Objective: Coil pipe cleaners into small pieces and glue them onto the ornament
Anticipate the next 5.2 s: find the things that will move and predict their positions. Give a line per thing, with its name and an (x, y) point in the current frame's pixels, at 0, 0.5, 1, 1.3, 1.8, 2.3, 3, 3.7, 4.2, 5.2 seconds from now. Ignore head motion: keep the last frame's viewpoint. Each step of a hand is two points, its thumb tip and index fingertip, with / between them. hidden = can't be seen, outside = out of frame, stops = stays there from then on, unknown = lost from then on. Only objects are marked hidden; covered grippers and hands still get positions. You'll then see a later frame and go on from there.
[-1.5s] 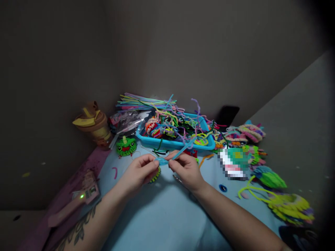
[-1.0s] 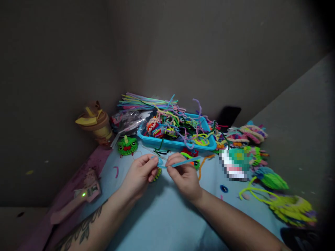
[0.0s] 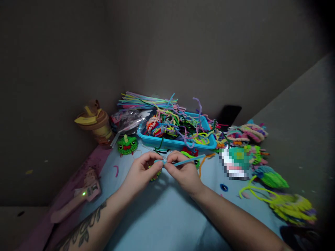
light blue pipe cleaner: (164, 163) (163, 169) (164, 168) (164, 166) (166, 164) (167, 166) (164, 156) (161, 154) (168, 164) (163, 166)
left hand: (165, 162)/(162, 162) (164, 169)/(164, 171) (165, 170)/(164, 172) (166, 170)/(164, 172) (166, 163)/(162, 168) (167, 168)/(157, 171) (162, 159)/(160, 166) (161, 159)/(158, 166) (166, 168)/(162, 175) (165, 163)/(159, 168)
right hand: (165, 164)/(168, 167) (164, 168)/(166, 170) (166, 164)/(170, 169) (168, 162)/(170, 166) (171, 157)/(172, 165) (171, 159)/(171, 166) (163, 163)/(166, 160) (166, 162)/(169, 165) (174, 161)/(175, 158) (168, 182)/(160, 182)

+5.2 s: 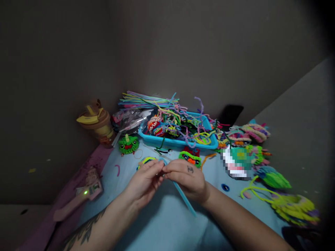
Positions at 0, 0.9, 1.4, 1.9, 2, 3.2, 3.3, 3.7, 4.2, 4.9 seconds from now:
light blue pipe cleaner: (165, 165) (166, 166) (171, 177) (166, 167) (166, 168) (168, 160) (167, 161) (166, 163) (167, 163) (165, 165)
left hand: (167, 163)/(161, 167) (170, 166)/(169, 171) (175, 177)/(169, 179) (165, 173)/(161, 172) (166, 173)/(162, 171) (167, 163)/(165, 160) (167, 163)/(164, 162) (167, 163)/(163, 163) (166, 165)/(164, 164) (166, 166)/(162, 163)
right hand: (171, 182)/(162, 181) (167, 171)/(169, 167) (173, 175)/(175, 167) (166, 167)/(168, 165) (165, 168)/(168, 166) (171, 158)/(181, 158) (170, 158)/(180, 158) (167, 166)/(167, 156) (170, 161)/(171, 161) (168, 164)/(171, 163)

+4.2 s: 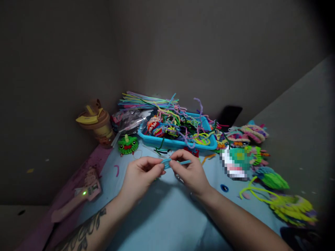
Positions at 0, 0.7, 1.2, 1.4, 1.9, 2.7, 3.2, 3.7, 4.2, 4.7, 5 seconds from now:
light blue pipe cleaner: (166, 164) (164, 165) (166, 168) (166, 168) (166, 167) (165, 165) (164, 165) (166, 166) (167, 167) (167, 165) (162, 155)
left hand: (166, 165)/(164, 165) (165, 166)/(162, 163) (167, 166)/(163, 165) (167, 167)/(164, 165) (168, 167)/(163, 166) (166, 166)/(162, 164) (166, 164)/(162, 163) (169, 167)/(165, 166) (169, 168)/(165, 167) (167, 168)/(165, 166) (161, 158)/(157, 157)
right hand: (170, 161)/(171, 162) (168, 165)/(170, 163) (169, 171)/(168, 164) (168, 171)/(169, 166) (169, 168)/(167, 161) (168, 165)/(166, 162) (168, 166)/(165, 160) (170, 164)/(167, 161) (171, 165)/(169, 164) (169, 162)/(171, 166) (179, 148)/(170, 152)

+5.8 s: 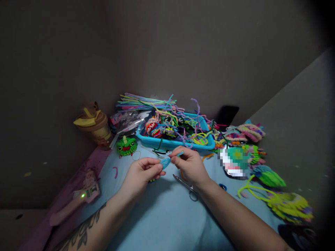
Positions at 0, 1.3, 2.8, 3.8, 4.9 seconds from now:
left hand: (165, 165)/(162, 164) (159, 161)/(156, 159) (166, 166)/(164, 161) (165, 165)/(164, 173) (169, 168)/(165, 177)
right hand: (169, 158)/(170, 157) (162, 170)/(162, 167) (168, 157)/(170, 161) (166, 166)/(165, 169) (165, 161)/(170, 165)

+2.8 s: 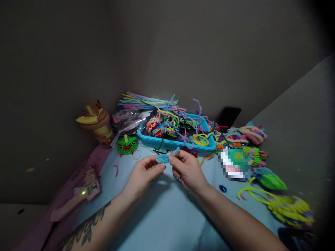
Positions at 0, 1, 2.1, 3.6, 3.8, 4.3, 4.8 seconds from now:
light blue pipe cleaner: (163, 159) (161, 164) (165, 163) (39, 216) (46, 218) (86, 187) (96, 185)
pink hot glue gun: (83, 194) (83, 194) (83, 194) (66, 210) (80, 203) (118, 193) (112, 206)
left hand: (167, 165)/(165, 160) (166, 164)/(164, 173) (170, 167)/(166, 177) (44, 224)/(52, 221) (50, 229)/(57, 225) (88, 192)/(92, 197) (95, 191)/(100, 191)
right hand: (169, 156)/(171, 160) (167, 165)/(166, 168) (166, 160)/(171, 165) (51, 228)/(55, 224) (75, 203)/(69, 208) (106, 204)/(108, 202) (100, 216)/(102, 197)

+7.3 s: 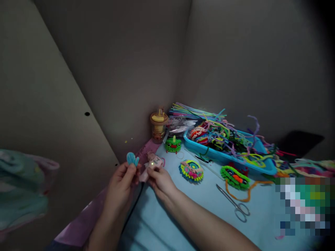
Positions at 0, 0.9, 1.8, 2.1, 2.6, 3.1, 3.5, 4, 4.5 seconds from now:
light blue pipe cleaner: (132, 160) (209, 160) (211, 167) (211, 168) (210, 172) (210, 173) (210, 169) (208, 164) (207, 163)
pink hot glue gun: (153, 166) (158, 161) stops
left hand: (136, 164)/(137, 167) (211, 163)/(210, 167) (211, 173)/(212, 177) (212, 174)/(214, 175) (212, 179)/(207, 185) (213, 180)/(206, 186) (209, 174)/(211, 175) (208, 170)/(210, 172) (208, 169)/(210, 171)
right hand: (146, 168)/(149, 167) (216, 165)/(209, 160) (219, 170)/(215, 167) (216, 172)/(216, 170) (214, 178)/(221, 178) (213, 179)/(220, 179) (215, 173)/(217, 171) (212, 169)/(212, 166) (212, 168)/(211, 165)

